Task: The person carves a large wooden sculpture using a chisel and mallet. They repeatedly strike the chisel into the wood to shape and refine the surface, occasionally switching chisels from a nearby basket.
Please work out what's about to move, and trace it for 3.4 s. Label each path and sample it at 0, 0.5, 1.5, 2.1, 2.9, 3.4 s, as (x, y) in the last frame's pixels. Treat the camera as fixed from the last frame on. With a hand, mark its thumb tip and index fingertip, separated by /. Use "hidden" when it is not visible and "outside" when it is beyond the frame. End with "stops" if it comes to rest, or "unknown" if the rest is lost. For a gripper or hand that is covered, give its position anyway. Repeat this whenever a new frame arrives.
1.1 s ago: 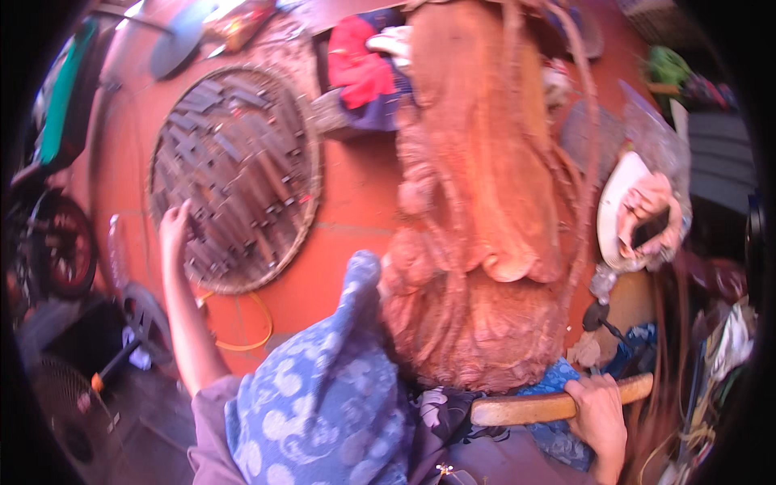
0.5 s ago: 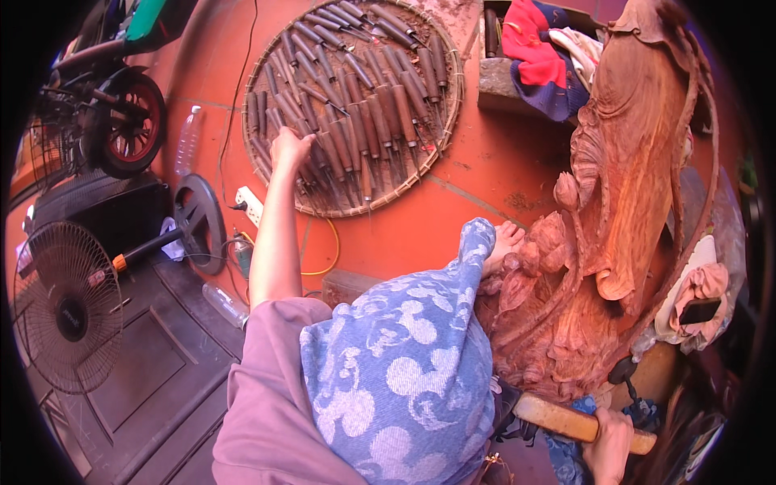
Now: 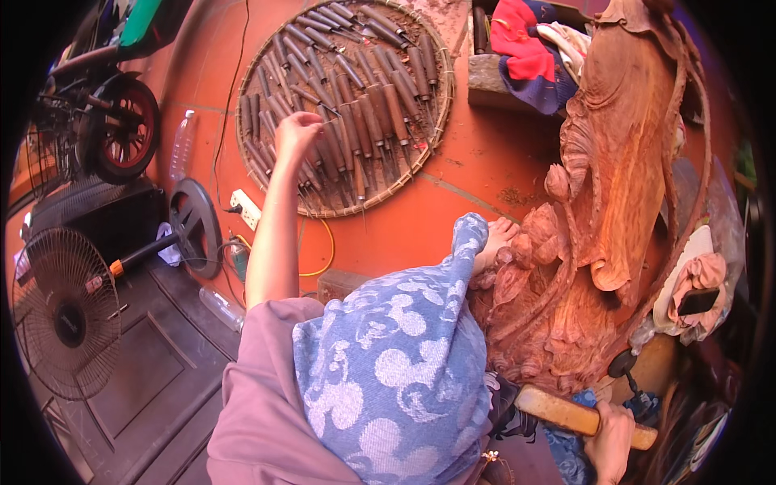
dark-handled chisel: hidden (359, 172) (645, 61) (640, 73) (648, 79) (657, 86)
left hand: (320, 126)/(321, 122) (369, 157)/(370, 162) unknown
right hand: (591, 433)/(598, 420) (591, 431)/(594, 419) (589, 429)/(591, 418) (588, 429)/(591, 418) (589, 429)/(592, 418) (609, 430)/(621, 409)

